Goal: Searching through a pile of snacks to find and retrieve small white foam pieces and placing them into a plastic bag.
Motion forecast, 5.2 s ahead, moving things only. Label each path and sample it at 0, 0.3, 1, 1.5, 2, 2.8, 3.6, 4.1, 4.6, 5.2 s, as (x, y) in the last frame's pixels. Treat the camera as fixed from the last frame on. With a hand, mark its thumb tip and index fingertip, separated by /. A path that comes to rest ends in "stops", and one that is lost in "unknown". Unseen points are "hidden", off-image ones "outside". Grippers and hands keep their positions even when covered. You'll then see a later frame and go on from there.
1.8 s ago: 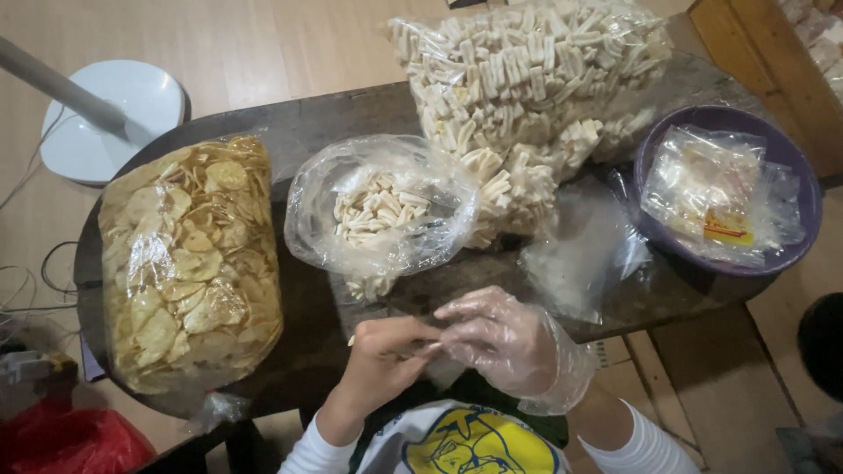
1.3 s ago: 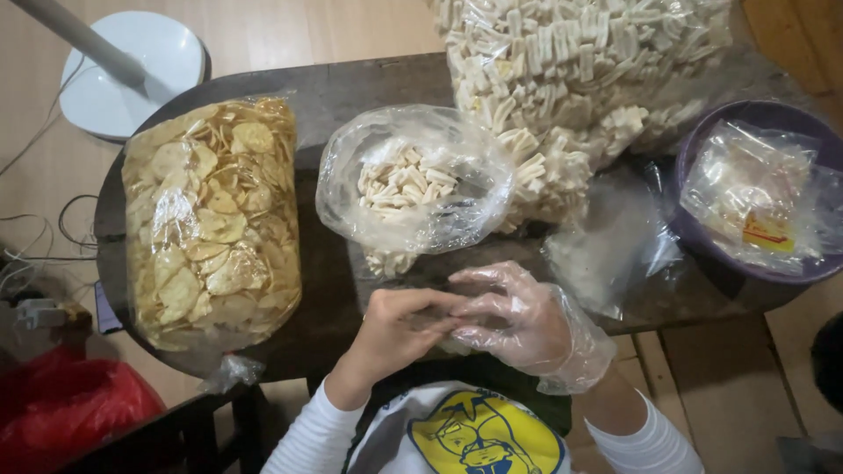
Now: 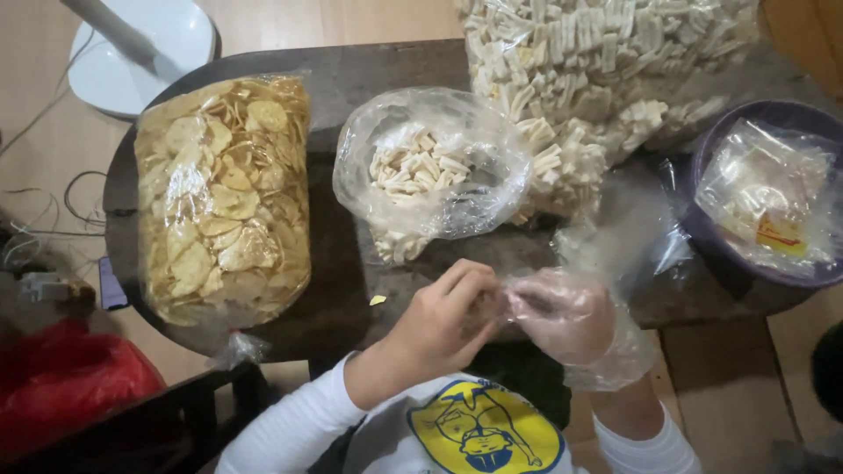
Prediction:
small clear plastic bag: (501, 309) (537, 337) (517, 316) (508, 287) (513, 288) (518, 321) (494, 315) (471, 317) (440, 302) (413, 289)
left hand: (510, 319)/(499, 297) (525, 364)/(527, 340) (522, 337)/(512, 329) (521, 321)/(511, 310) (495, 309)/(498, 311) (504, 327)/(496, 322) (523, 376)/(495, 248) (487, 341)/(488, 288) (450, 341)/(445, 273) (420, 341)/(425, 258)
right hand: (510, 290)/(506, 289) (524, 316)/(520, 312) (499, 350)/(486, 259) (493, 329)/(496, 251) (510, 305)/(504, 253) (527, 324)/(524, 279) (509, 343)/(522, 344) (496, 306)/(495, 321) (479, 261)/(469, 242) (392, 172)/(386, 166)

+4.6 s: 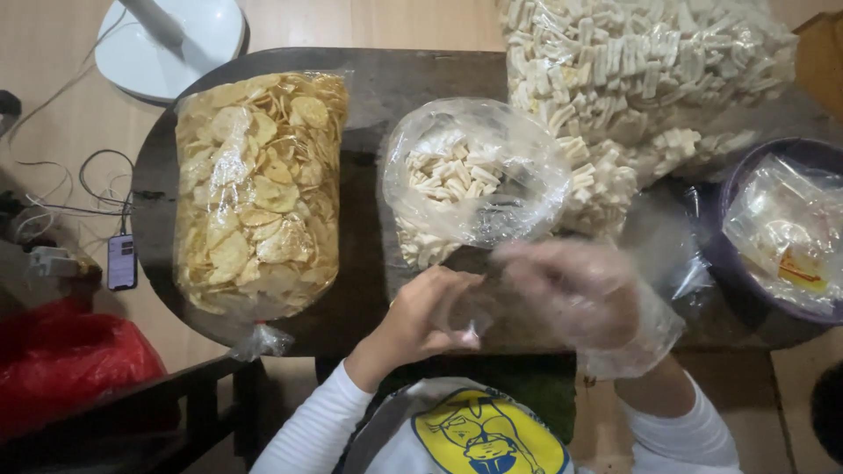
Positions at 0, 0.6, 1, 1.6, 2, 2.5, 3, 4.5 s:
small clear plastic bag: (469, 311) (440, 296) (439, 294) (436, 297) (434, 299) (444, 297) (439, 294) (442, 302)
white snack stick piece: hidden hidden hidden (452, 281) (421, 295) (421, 298) (419, 295) (424, 304)
left hand: (479, 350)/(475, 282) (448, 348)/(453, 265) (459, 339)/(449, 263) (465, 324)/(446, 260) (465, 324)/(452, 268) (453, 311)/(447, 273) (456, 302)/(446, 277) (459, 315)/(452, 280)
right hand: (515, 272)/(507, 253) (426, 178)/(420, 172) (462, 203)/(449, 185) (448, 295)/(439, 273) (449, 297)/(434, 274) (454, 203)/(451, 196) (437, 222)/(436, 217) (460, 301)/(439, 269)

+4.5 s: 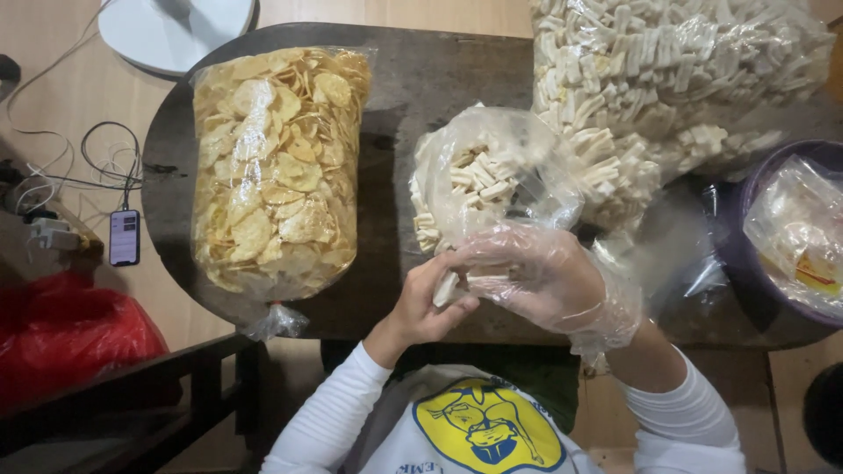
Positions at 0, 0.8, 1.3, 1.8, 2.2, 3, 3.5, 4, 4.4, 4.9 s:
small clear plastic bag: (464, 287) (493, 282) (498, 286) (496, 293) (493, 293) (485, 301) (475, 297) (484, 297) (480, 298) (474, 291)
white snack stick piece: (445, 288) (475, 287) (475, 292) hidden hidden hidden hidden hidden hidden hidden
small bunch of white snack sticks: (489, 276) (510, 271) (511, 272) (503, 285) (502, 282) (483, 299) hidden hidden hidden hidden
left hand: (481, 301)/(474, 265) (522, 298)/(512, 258) (517, 304)/(509, 258) (525, 322)/(508, 265) (519, 312)/(510, 270) (527, 326)/(516, 280) (508, 310)/(502, 258) (507, 312)/(508, 255) (495, 319)/(492, 271) (496, 309)/(479, 279)
right hand: (486, 286)/(468, 252) (563, 281)/(508, 245) (568, 285)/(505, 245) (529, 290)/(529, 269) (512, 285)/(515, 260) (505, 296)/(491, 278) (507, 301)/(499, 292) (516, 268)/(508, 243) (522, 272)/(514, 232) (469, 259)/(464, 234)

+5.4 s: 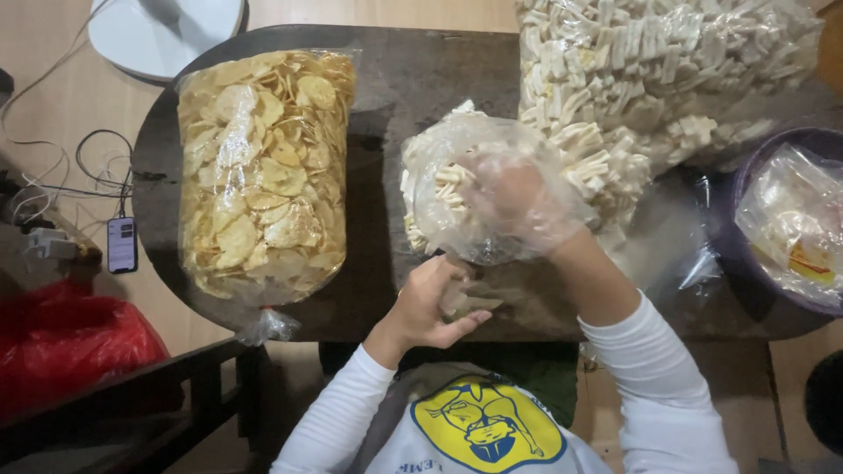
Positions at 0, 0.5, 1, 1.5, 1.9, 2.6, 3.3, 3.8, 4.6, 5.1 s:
small clear plastic bag: (468, 299) (471, 291) (464, 296) (466, 296) (503, 303) (555, 293) (575, 299) (548, 313) (579, 282) (571, 289)
white snack stick piece: hidden hidden (491, 284) (470, 294) hidden hidden hidden hidden hidden hidden
left hand: (485, 316)/(465, 285) (486, 310)/(463, 276) (484, 305)/(465, 275) (485, 307)/(468, 277) (529, 348)/(488, 266) (558, 315)/(550, 309) (580, 312)/(584, 300) (540, 285)/(611, 281) (490, 279)/(511, 257) (568, 344)/(528, 237)
right hand: (465, 193)/(475, 180) (461, 201)/(468, 183) (509, 287)/(497, 277) (483, 293)/(477, 280) (529, 310)/(524, 309) (566, 275)/(563, 291) (529, 348)/(545, 247) (517, 351)/(522, 256) (533, 279)/(565, 233) (508, 268)/(562, 215)

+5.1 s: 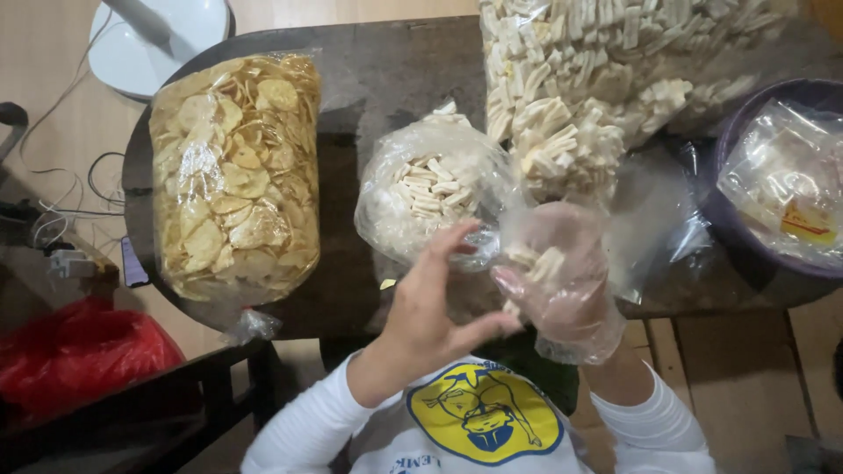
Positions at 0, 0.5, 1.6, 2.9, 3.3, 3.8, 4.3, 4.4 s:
small clear plastic bag: (533, 270) (479, 277) (462, 291) (465, 271) (464, 282) (460, 279) (458, 276) (464, 291)
white snack stick piece: hidden hidden hidden (479, 230) (480, 235) (481, 240) (461, 264) (467, 284)
left hand: (520, 325)/(473, 219) (509, 322)/(489, 273) (488, 316)/(468, 268) (490, 283)/(463, 243) (491, 289)/(468, 264) (491, 287)/(469, 258) (485, 287)/(464, 258) (492, 303)/(475, 268)
right hand: (469, 254)/(520, 196) (502, 304)/(497, 222) (452, 194)/(468, 190) (467, 236)/(450, 215) (463, 195)/(459, 171) (468, 246)/(473, 222) (475, 227)/(470, 227) (473, 182)/(469, 174)

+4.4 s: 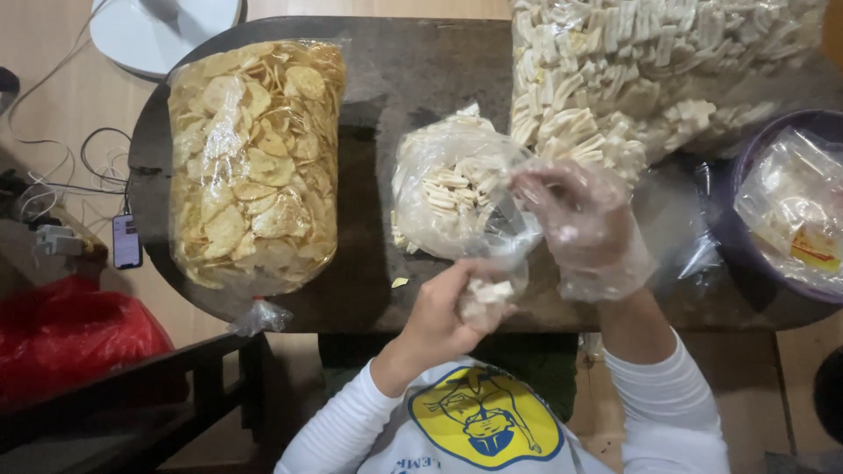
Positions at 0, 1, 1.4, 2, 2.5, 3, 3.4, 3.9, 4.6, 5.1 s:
small clear plastic bag: (490, 296) (482, 292) (476, 282) (478, 287) (477, 297) (489, 289) (485, 280) (483, 283) (485, 286) (476, 303)
left hand: (517, 310)/(502, 274) (511, 304)/(495, 268) (503, 285)/(481, 264) (503, 294)/(480, 261) (516, 326)/(497, 268) (488, 306)/(486, 274) (491, 304)/(485, 263) (499, 313)/(485, 257) (510, 329)/(502, 258) (497, 309)/(478, 283)
right hand: (508, 189)/(505, 180) (448, 205)/(457, 193) (516, 243)/(532, 214) (489, 313)/(472, 257) (514, 281)/(476, 233) (502, 288)/(500, 272) (498, 292)/(497, 269) (509, 290)/(495, 269) (526, 311)/(480, 250) (478, 207)/(461, 198)

